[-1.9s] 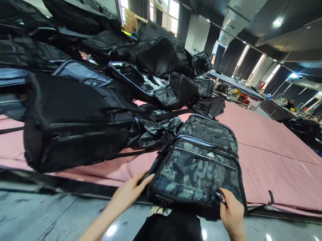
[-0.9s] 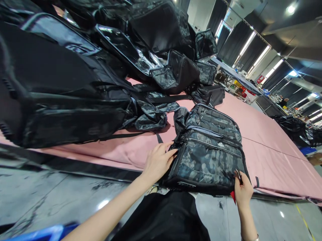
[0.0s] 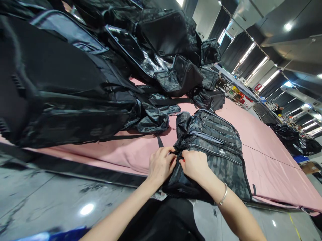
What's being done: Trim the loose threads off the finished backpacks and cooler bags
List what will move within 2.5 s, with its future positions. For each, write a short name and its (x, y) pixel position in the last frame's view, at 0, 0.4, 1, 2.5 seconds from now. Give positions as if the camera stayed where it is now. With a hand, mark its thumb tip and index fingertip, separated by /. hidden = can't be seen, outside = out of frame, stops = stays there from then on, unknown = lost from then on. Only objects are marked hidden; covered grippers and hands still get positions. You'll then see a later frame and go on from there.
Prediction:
thread snips with red cloth: (182, 158) (179, 157) (181, 165) (227, 216)
left hand: (175, 158)/(176, 159) (174, 158)/(175, 159) (172, 164)/(175, 165) (172, 194)/(166, 192)
right hand: (182, 160)/(184, 158) (181, 158)/(182, 158) (182, 166)/(183, 165) (226, 208)/(221, 201)

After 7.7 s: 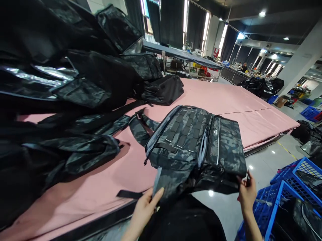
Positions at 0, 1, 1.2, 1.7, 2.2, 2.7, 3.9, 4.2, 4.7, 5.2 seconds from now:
dark camouflage backpack: (197, 147) (190, 145) (190, 145) (190, 143) (191, 143) (190, 143) (194, 141) (195, 142) (196, 144) (196, 144)
thread snips with red cloth: (247, 179) (173, 184) (173, 182) (189, 167) (186, 165) (185, 164) (200, 173) (181, 180) (177, 179) (173, 185)
left hand: (163, 189)/(163, 192) (157, 180)/(156, 182) (156, 181)/(155, 182) (169, 159)/(170, 158) (171, 158)/(170, 161) (173, 160)/(172, 162) (164, 178)/(166, 178) (164, 181)/(167, 179) (161, 190)/(156, 188) (160, 191)/(156, 190)
right hand: (240, 177)/(248, 172) (170, 186)/(172, 182) (170, 185)/(171, 182) (185, 166)/(185, 164) (182, 166)/(184, 162) (182, 165)/(182, 163) (193, 165)/(191, 170) (175, 177)/(175, 188) (169, 179)/(169, 185) (166, 185)/(166, 186)

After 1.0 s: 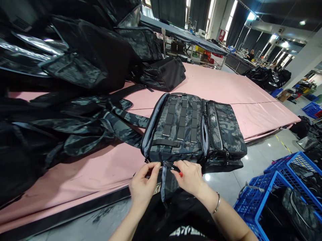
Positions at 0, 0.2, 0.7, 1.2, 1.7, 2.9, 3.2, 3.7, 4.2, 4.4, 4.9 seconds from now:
dark camouflage backpack: (192, 134) (193, 134) (194, 132) (194, 132) (193, 131) (198, 129) (199, 130) stops
thread snips with red cloth: (176, 170) (175, 168) (192, 155) (189, 153) (188, 151) (203, 161) (184, 167) (180, 166) (176, 172) (182, 166) (177, 177)
left hand: (159, 165)/(158, 167) (159, 166)/(158, 167) (172, 146)/(173, 145) (173, 145)/(173, 148) (176, 147)/(175, 149) (167, 164)/(169, 165) (167, 167)/(170, 165) (164, 175)/(159, 173) (164, 176)/(159, 175) (164, 175)/(160, 175) (160, 174)/(157, 174)
right hand: (173, 172)/(174, 168) (172, 171)/(173, 168) (188, 154)/(188, 152) (185, 154)/(186, 150) (184, 153)/(185, 150) (197, 153)/(193, 158) (179, 164)/(178, 174) (173, 166)/(172, 171) (170, 171)/(170, 172) (173, 169)/(176, 172) (173, 181)/(173, 173)

